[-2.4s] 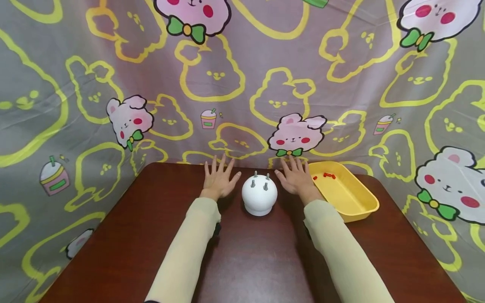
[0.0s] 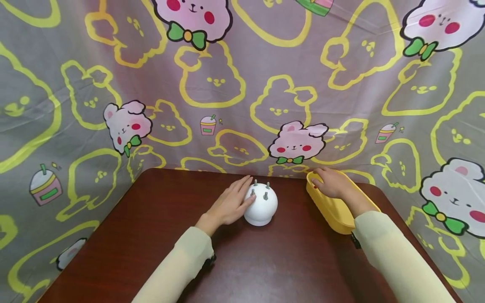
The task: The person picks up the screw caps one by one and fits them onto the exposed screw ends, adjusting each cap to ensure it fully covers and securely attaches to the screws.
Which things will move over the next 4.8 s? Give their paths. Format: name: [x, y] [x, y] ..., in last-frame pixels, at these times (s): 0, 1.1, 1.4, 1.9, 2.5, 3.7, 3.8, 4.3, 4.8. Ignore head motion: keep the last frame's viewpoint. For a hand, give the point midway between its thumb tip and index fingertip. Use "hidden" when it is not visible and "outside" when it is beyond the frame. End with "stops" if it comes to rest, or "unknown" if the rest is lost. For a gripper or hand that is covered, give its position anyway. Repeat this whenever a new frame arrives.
right hand: [312, 176] [326, 175] [327, 177] [323, 181] [317, 186] [319, 192] [320, 193] [322, 195] [322, 189]

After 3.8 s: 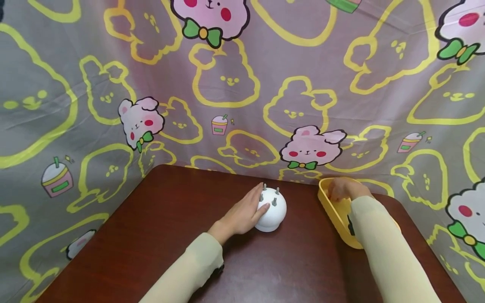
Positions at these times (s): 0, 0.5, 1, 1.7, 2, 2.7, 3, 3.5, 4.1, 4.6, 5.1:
red screw cap: hidden hidden [333, 196] [332, 191] [331, 188] [324, 184] [317, 180] [308, 178] [294, 177] [282, 177] [274, 178]
right hand: [332, 201] [335, 204] [335, 197] [331, 193] [331, 191] [323, 185] [317, 184] [307, 182] [293, 181] [280, 180] [272, 182]

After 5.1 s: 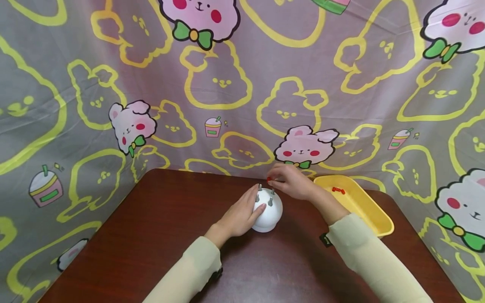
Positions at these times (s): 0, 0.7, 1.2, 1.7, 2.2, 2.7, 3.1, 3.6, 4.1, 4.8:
red screw cap: [269, 178] [262, 180] [260, 181] [261, 181] [260, 186] stops
right hand: [267, 182] [262, 184] [259, 185] [260, 185] [258, 188] [260, 189] [268, 186] [278, 182] [295, 178] [317, 180]

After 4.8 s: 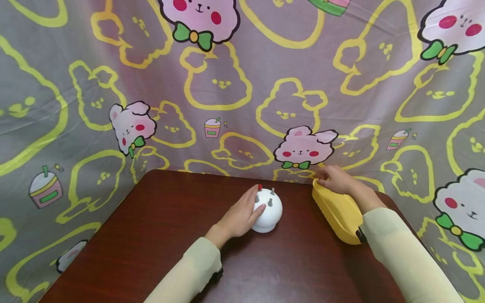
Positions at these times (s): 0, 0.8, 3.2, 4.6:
right hand: [316, 181] [329, 183] unknown

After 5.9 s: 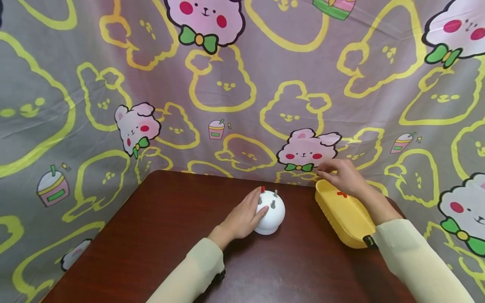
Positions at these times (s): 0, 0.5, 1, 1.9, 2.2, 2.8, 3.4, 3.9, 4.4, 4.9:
red screw cap: [317, 172] [308, 172] [297, 174] [284, 180] [278, 181] [270, 186] [265, 192] [262, 194] [260, 194] [260, 198]
right hand: [317, 174] [308, 175] [299, 179] [284, 183] [278, 183] [270, 187] [265, 192] [260, 194] [259, 196] [259, 199]

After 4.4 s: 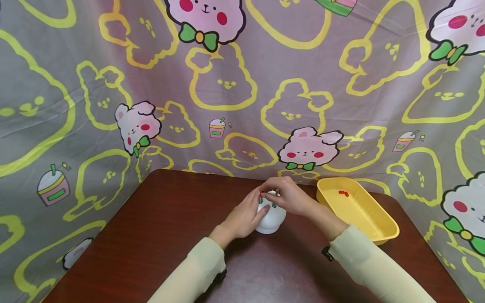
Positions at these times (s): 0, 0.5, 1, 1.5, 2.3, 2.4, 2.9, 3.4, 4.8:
right hand: [260, 195] [260, 198] [260, 200] [266, 197] [298, 183] [305, 182] [324, 180] [332, 181] [341, 193]

